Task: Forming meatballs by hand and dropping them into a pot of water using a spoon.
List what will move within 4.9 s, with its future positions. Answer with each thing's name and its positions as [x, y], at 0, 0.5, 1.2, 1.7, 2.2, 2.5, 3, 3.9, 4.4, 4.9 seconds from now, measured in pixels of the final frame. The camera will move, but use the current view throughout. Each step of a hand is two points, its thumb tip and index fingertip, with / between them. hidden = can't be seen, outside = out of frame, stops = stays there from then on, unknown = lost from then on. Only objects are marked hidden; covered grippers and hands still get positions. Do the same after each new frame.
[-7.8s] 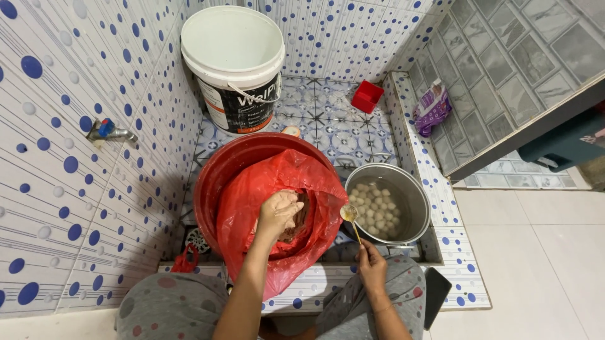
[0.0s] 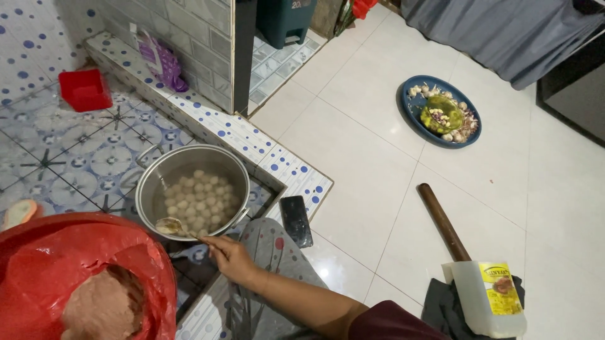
gold metal spoon: [181, 231] [182, 231] [182, 232] [185, 229] [184, 227] [184, 227] [185, 226] [160, 241] outside outside
raw meatball: hidden hidden hidden hidden hidden hidden hidden hidden outside [85, 338]
right hand: [211, 248]/[201, 237] [212, 248]/[201, 237] [212, 247]/[201, 237] [212, 243]/[203, 235] [216, 239]/[205, 233] [215, 240]/[204, 233] [216, 239]/[205, 233] [198, 253]/[185, 247] [129, 332]/outside outside

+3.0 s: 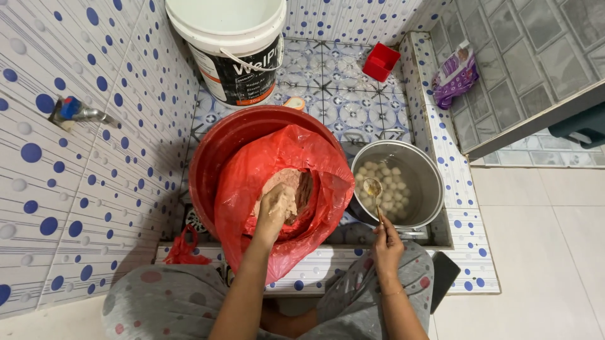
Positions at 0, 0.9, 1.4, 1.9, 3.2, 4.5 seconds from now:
gold metal spoon: [375, 197] [365, 192] [302, 191] [297, 202] [387, 204] [403, 175]
left hand: [293, 190]/[292, 199] [297, 195]/[298, 203] [307, 203]/[297, 203] [298, 204]/[292, 206] [290, 199]/[280, 192] [294, 209]/[297, 183]
right hand: [384, 226]/[382, 215] [377, 223]/[374, 212] [337, 226]/[326, 207] [320, 232]/[310, 214] [403, 212]/[399, 209] [409, 199]/[408, 192]

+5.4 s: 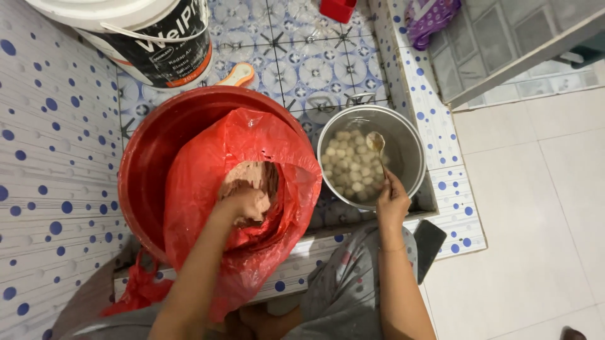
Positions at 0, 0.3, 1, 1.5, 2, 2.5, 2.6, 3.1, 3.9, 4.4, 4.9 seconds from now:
gold metal spoon: [379, 153] [394, 158] [396, 178] [393, 177] stops
handful of pink meat paste: [257, 203] [236, 203] [217, 227] [225, 228] [236, 227] [238, 228] [241, 223] [242, 234] [238, 237] [235, 235] [244, 238]
left hand: [262, 221]/[262, 201] [246, 193]/[242, 199] [225, 206]/[217, 202] [247, 206]/[227, 220] [251, 212]/[248, 206] [247, 211]/[241, 215] [241, 210]/[243, 216] [258, 224]/[250, 226] [257, 228]/[247, 221] [240, 217]/[242, 222] [257, 221]/[248, 227]
right hand: [391, 180]/[387, 170] [400, 189]/[397, 178] [401, 210]/[399, 198] [397, 207]/[395, 196] stops

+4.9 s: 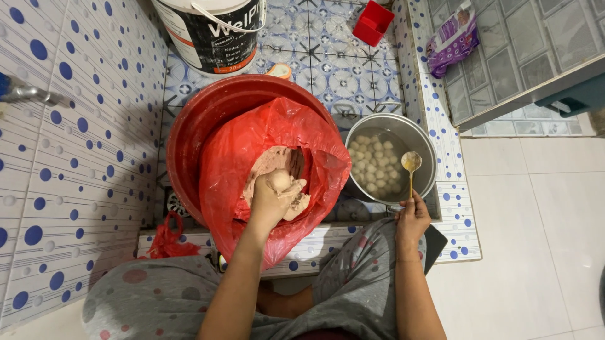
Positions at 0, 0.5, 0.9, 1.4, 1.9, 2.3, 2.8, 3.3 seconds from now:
gold metal spoon: [411, 172] [391, 154] [316, 168] [302, 185] [331, 184] [389, 167] [364, 163] [305, 209]
handful of pink meat paste: [290, 197] [291, 192] [291, 195] [287, 194] [276, 193] [280, 195] [285, 189] [287, 189]
raw meatball: [280, 180] [286, 177] [287, 181] [279, 178] [320, 173] hidden hidden hidden
left hand: [304, 184]/[295, 189] [306, 184]/[301, 176] [309, 188]/[301, 183] [300, 181]/[298, 183] [285, 187]/[284, 187] [291, 188]/[285, 192] [298, 178]/[282, 187] [310, 195]/[301, 180]
right hand: [413, 200]/[411, 191] [401, 191]/[400, 179] [352, 207]/[339, 191] [329, 213]/[315, 198] [360, 204]/[353, 208] [401, 179]/[396, 174] [382, 191]/[375, 193] [329, 231]/[319, 222]

